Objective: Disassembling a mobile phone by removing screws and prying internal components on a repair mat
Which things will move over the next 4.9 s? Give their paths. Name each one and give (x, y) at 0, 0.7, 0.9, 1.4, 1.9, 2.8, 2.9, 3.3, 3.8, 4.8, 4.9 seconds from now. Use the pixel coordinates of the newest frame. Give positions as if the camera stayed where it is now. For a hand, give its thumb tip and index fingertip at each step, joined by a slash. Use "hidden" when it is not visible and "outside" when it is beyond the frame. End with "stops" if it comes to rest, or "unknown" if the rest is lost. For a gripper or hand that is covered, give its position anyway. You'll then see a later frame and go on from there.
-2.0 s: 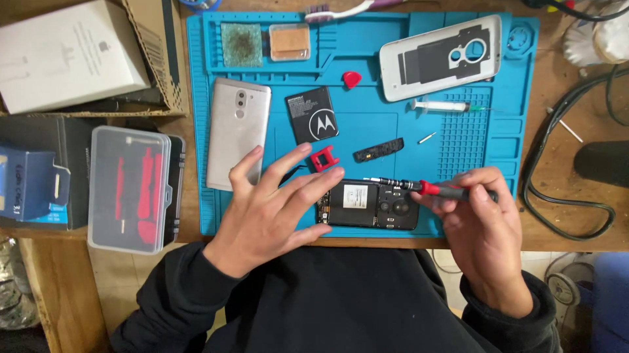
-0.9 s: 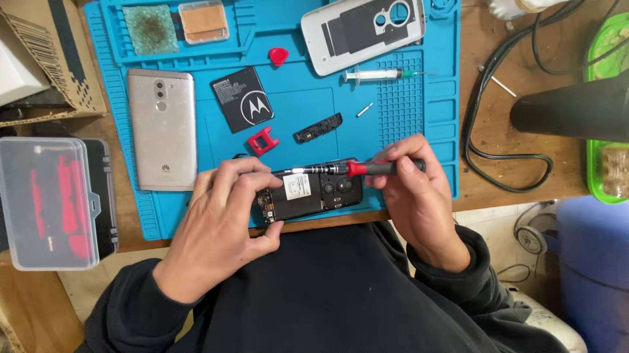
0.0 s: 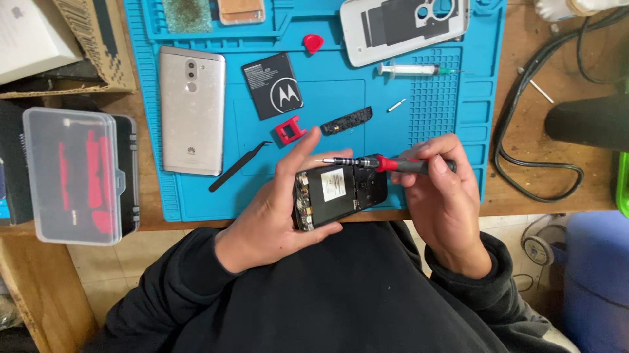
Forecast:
opened black phone: (340, 193) (306, 193) (307, 191) (308, 190) (308, 192) (306, 192) (306, 193) (308, 192) (307, 185) (295, 174) (294, 175)
red and black screwdriver: (393, 165) (444, 175) (435, 171) (420, 167) (394, 174) (397, 149) (394, 149) (432, 155) (459, 176) (464, 190) (461, 194)
small metal screwdriver bit: (325, 160) (350, 169) (349, 166) (347, 166) (331, 165) (325, 162) (326, 163) (343, 157) (369, 174) (367, 188) (364, 193)
left hand: (343, 231)/(318, 133) (307, 225)/(293, 177) (306, 224)/(293, 174) (309, 224)/(291, 175) (308, 224)/(292, 177) (308, 227)/(292, 179) (308, 228)/(292, 180) (305, 226)/(291, 181) (306, 217)/(290, 172) (284, 207)/(264, 156) (284, 206)/(262, 157)
right hand: (435, 161)/(424, 160) (475, 176)/(491, 159) (456, 164)/(469, 150) (431, 156)/(442, 146) (405, 166)/(387, 148) (398, 152)/(387, 129) (402, 133)/(382, 119) (455, 156)/(443, 117) (495, 177)/(502, 152) (531, 196)/(512, 185) (535, 198)/(504, 188)

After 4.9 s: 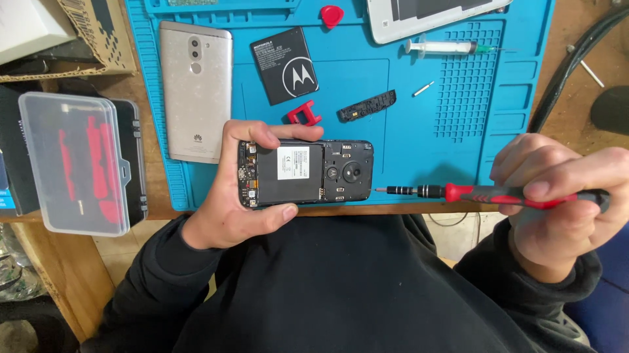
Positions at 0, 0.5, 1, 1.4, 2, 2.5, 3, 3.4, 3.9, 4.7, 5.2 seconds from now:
red and black screwdriver: (491, 195) (481, 194) (463, 179) (452, 197) (469, 190) (502, 186) (498, 192) (484, 193) (425, 194) (423, 200) (419, 203)
small metal screwdriver bit: (380, 189) (376, 189) (355, 179) (359, 197) (366, 180) (392, 177) (387, 185) (381, 188) (344, 189) (341, 193) (340, 193)
left hand: (294, 206)/(270, 151) (299, 208)/(279, 153) (308, 205)/(293, 141) (313, 203)/(295, 143) (295, 199)/(264, 142) (284, 201)/(255, 142) (284, 202)/(254, 141) (295, 202)/(264, 145) (310, 204)/(283, 155) (311, 207)/(282, 161) (311, 207)/(282, 160)
right hand: (584, 208)/(542, 190) (522, 209)/(532, 190) (499, 185)/(512, 175) (445, 203)/(491, 192) (483, 186)/(511, 188) (537, 186)/(562, 188) (526, 189)/(552, 191) (505, 184)/(531, 192) (428, 192)/(454, 180) (424, 195)/(448, 191) (424, 203)/(444, 200)

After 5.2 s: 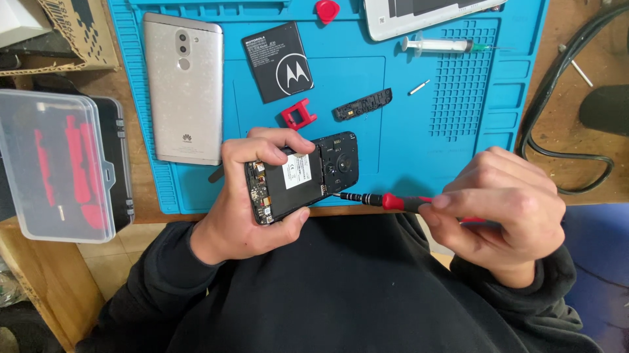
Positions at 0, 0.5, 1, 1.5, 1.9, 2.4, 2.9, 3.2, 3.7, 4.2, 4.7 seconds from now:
red and black screwdriver: (415, 204) (413, 202) (402, 220) (392, 218) (388, 223) (402, 219) (402, 218) (401, 213) (483, 192) (452, 150) (382, 191)
small metal screwdriver bit: (335, 194) (334, 194) (331, 198) (326, 201) (323, 201) (324, 201) (323, 198) (328, 196) (337, 195) (341, 194) (373, 192)
left hand: (307, 209)/(277, 163) (309, 210)/(277, 163) (309, 208)/(278, 167) (308, 210)/(276, 170) (306, 208)/(275, 165) (308, 212)/(277, 167) (308, 212)/(277, 166) (308, 207)/(277, 162) (308, 204)/(286, 161) stops
right hand: (421, 204)/(440, 201) (421, 202)/(441, 199) (418, 245)/(407, 203) (401, 244)/(402, 206) (402, 251)/(389, 217) (395, 247)/(408, 193) (389, 277)/(408, 196) (425, 224)/(412, 224) (525, 204)/(517, 179) (456, 162)/(493, 158) (341, 206)/(347, 192)

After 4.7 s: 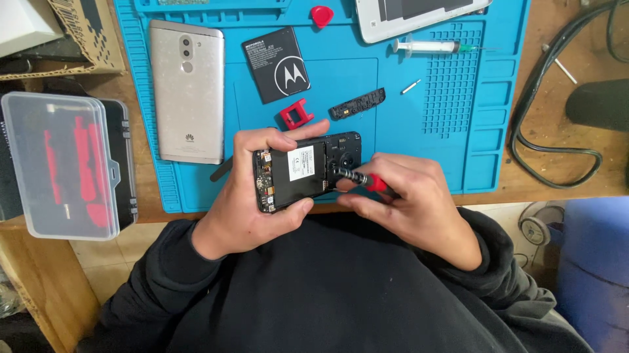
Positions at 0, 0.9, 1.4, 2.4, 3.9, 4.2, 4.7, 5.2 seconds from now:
opened black phone: (307, 172) (345, 180) (331, 168) stops
red and black screwdriver: (380, 185) (467, 154) (436, 162) (379, 162) (376, 173) (397, 178) (490, 168) (554, 149)
small metal screwdriver bit: (372, 183) (422, 180) (390, 185) (277, 170) (297, 171) (321, 174) (393, 150) (472, 106)
left hand: (312, 200)/(289, 157) (353, 225)/(336, 167) (324, 201)/(315, 135) (261, 165)/(269, 165) (284, 154)/(283, 169) (315, 168)/(310, 171) (382, 158)/(378, 144) (351, 183)/(346, 135)
right hand: (341, 201)/(347, 187) (444, 160)/(439, 174) (406, 172)/(408, 174) (380, 168)/(368, 146) (353, 182)/(355, 155) (372, 188)/(372, 161) (490, 181)/(533, 156) (588, 167)/(613, 156)

